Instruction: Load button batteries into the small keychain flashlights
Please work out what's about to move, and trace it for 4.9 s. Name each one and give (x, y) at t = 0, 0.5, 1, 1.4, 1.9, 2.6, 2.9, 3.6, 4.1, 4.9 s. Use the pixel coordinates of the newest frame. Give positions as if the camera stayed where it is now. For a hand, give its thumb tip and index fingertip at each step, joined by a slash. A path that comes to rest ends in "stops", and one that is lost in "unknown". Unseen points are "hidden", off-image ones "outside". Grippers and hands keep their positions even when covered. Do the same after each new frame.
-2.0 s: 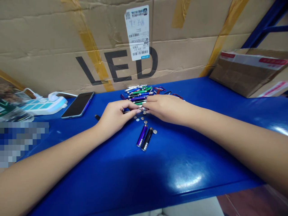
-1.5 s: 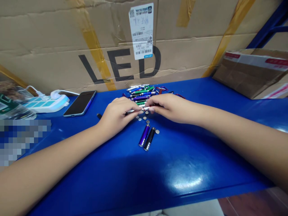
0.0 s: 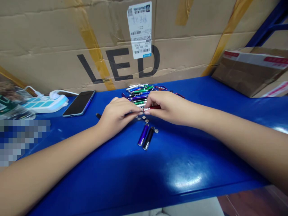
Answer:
red keychain flashlight: (152, 108) (152, 108) (148, 113) (150, 108) (151, 109) (146, 107) (146, 108) (148, 109) (148, 109) (149, 106)
right hand: (146, 111)/(148, 111) (147, 110)/(147, 111) (143, 108)/(150, 117) (148, 110)/(148, 112) (145, 113)/(147, 113) (145, 106)/(149, 111) (145, 107)/(150, 113) (142, 112)/(150, 113) (143, 112)/(150, 113) (148, 110)/(150, 110)

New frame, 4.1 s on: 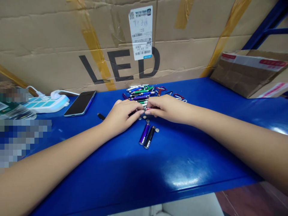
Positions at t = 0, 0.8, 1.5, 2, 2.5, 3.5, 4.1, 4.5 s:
red keychain flashlight: (149, 109) (150, 106) (142, 105) (131, 102) (135, 107) (133, 106) (136, 105) (137, 105)
red carabiner clip: hidden hidden hidden hidden (176, 93) (145, 103) (148, 99) (144, 101)
left hand: (143, 111)/(143, 112) (142, 108)/(141, 110) (144, 111)/(143, 105) (138, 102)/(139, 105) (141, 107)/(141, 111) (140, 106)/(135, 110) (141, 106)/(140, 111) (141, 106)/(141, 114)
right hand: (144, 112)/(151, 112) (150, 110)/(151, 110) (141, 104)/(143, 103) (160, 94)/(160, 96) (173, 96)/(174, 98) (144, 111)/(145, 103) (151, 98)/(152, 99) (149, 101)/(149, 98)

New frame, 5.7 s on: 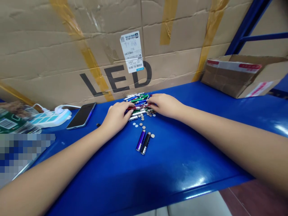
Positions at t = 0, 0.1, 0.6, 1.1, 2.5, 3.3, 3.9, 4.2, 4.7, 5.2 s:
red keychain flashlight: (134, 109) (133, 109) (131, 115) (131, 115) (131, 115) hidden hidden hidden hidden hidden
purple keychain flashlight: (140, 140) (140, 140) (140, 140) (140, 145) (134, 136) (134, 136) (135, 126) (137, 126) (134, 120) (133, 120)
second black keychain flashlight: (99, 125) (99, 125) (99, 125) (99, 125) (97, 133) (131, 125) hidden hidden hidden hidden
silver button battery: (153, 136) (153, 136) (153, 136) (153, 136) (153, 136) (153, 136) (153, 136) (154, 134) (155, 127) (146, 116)
left hand: (133, 110)/(136, 107) (132, 110)/(134, 107) (116, 116)/(117, 117) (146, 132)/(137, 131) (102, 132)/(107, 130) (129, 127)/(132, 127) (141, 122)/(146, 116) (139, 130)/(141, 126) (141, 121)/(141, 117) (139, 120)/(141, 115)
right hand: (150, 105)/(150, 106) (151, 104)/(150, 106) (151, 104)/(147, 107) (148, 114)/(145, 119) (150, 127)/(153, 130) (149, 126)/(149, 129) (156, 130)/(155, 130) (159, 134)/(154, 133) (159, 128)/(156, 129) (148, 118)/(149, 116)

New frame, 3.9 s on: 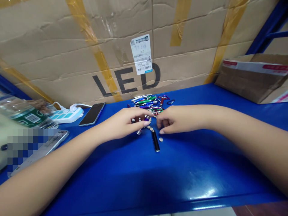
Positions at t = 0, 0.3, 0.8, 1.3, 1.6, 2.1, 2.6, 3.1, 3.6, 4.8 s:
purple keychain flashlight: (141, 127) (143, 128) (141, 122) (140, 121) (140, 122) (139, 121) (139, 121) (140, 120) (140, 121) (138, 118)
silver button battery: (161, 139) (161, 137) (162, 130) (153, 118) (149, 115) (148, 116) hidden hidden hidden hidden
left hand: (148, 124)/(153, 119) (145, 132)/(148, 128) (147, 123)/(148, 119) (146, 121)/(147, 117) (146, 121)/(148, 117) (146, 121)/(147, 116) (146, 121)/(148, 116) (146, 121)/(148, 117) (146, 121)/(148, 117) (144, 117)/(145, 112)
right hand: (163, 133)/(162, 133) (165, 138)/(160, 136) (166, 131)/(163, 132) (155, 121)/(156, 119) (152, 116)/(151, 114) (152, 117)/(150, 116) (155, 120)/(155, 119) (158, 125)/(157, 126) (156, 127)/(156, 130) (151, 117)/(150, 113)

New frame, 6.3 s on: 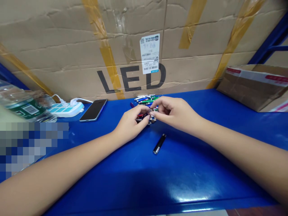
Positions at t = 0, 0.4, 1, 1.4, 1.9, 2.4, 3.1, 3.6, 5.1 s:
purple keychain flashlight: (143, 116) (143, 116) (144, 117) (144, 117) (145, 117) (144, 115) (144, 114) (143, 114) (139, 105)
left hand: (149, 116)/(151, 112) (149, 116)/(151, 112) (150, 118)/(153, 114) (151, 118)/(153, 115) (151, 118)/(154, 114) (149, 116)/(151, 111) (149, 116)/(150, 110) (148, 115)/(148, 111) (142, 106)/(142, 101)
right hand: (154, 113)/(152, 110) (153, 114)/(152, 110) (153, 115)/(153, 113) (153, 116)/(153, 113) (153, 114)/(154, 112) (158, 106)/(158, 102) (164, 102)/(162, 101) (178, 105)/(175, 106) (164, 110)/(162, 112)

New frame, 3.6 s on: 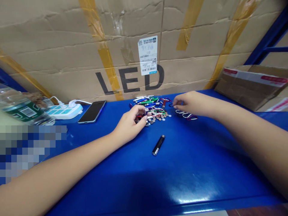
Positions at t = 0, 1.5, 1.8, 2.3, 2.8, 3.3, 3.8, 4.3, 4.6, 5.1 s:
purple keychain flashlight: (141, 116) (138, 106) (136, 105) (135, 103) (138, 108) (146, 117) (145, 116) (146, 117) (146, 118) (147, 119)
silver flashlight end cap: hidden hidden hidden hidden (149, 98) (155, 111) (154, 111) (154, 112) (154, 113) (155, 118)
left hand: (147, 117)/(146, 112) (141, 108)/(140, 103) (138, 106)/(137, 100) (137, 105)/(136, 100) (142, 108)/(142, 105) (150, 119)/(153, 114) (149, 118)/(153, 113) (150, 118)/(152, 114) (150, 119)/(154, 114) (149, 121)/(154, 115)
right hand: (177, 106)/(174, 107) (162, 111)/(161, 113) (146, 111)/(146, 113) (137, 110)/(137, 110) (150, 101)/(150, 101) (156, 112)/(156, 112) (157, 112)/(157, 115) (157, 115)/(157, 118) (160, 114)/(154, 115) (157, 117)/(158, 120)

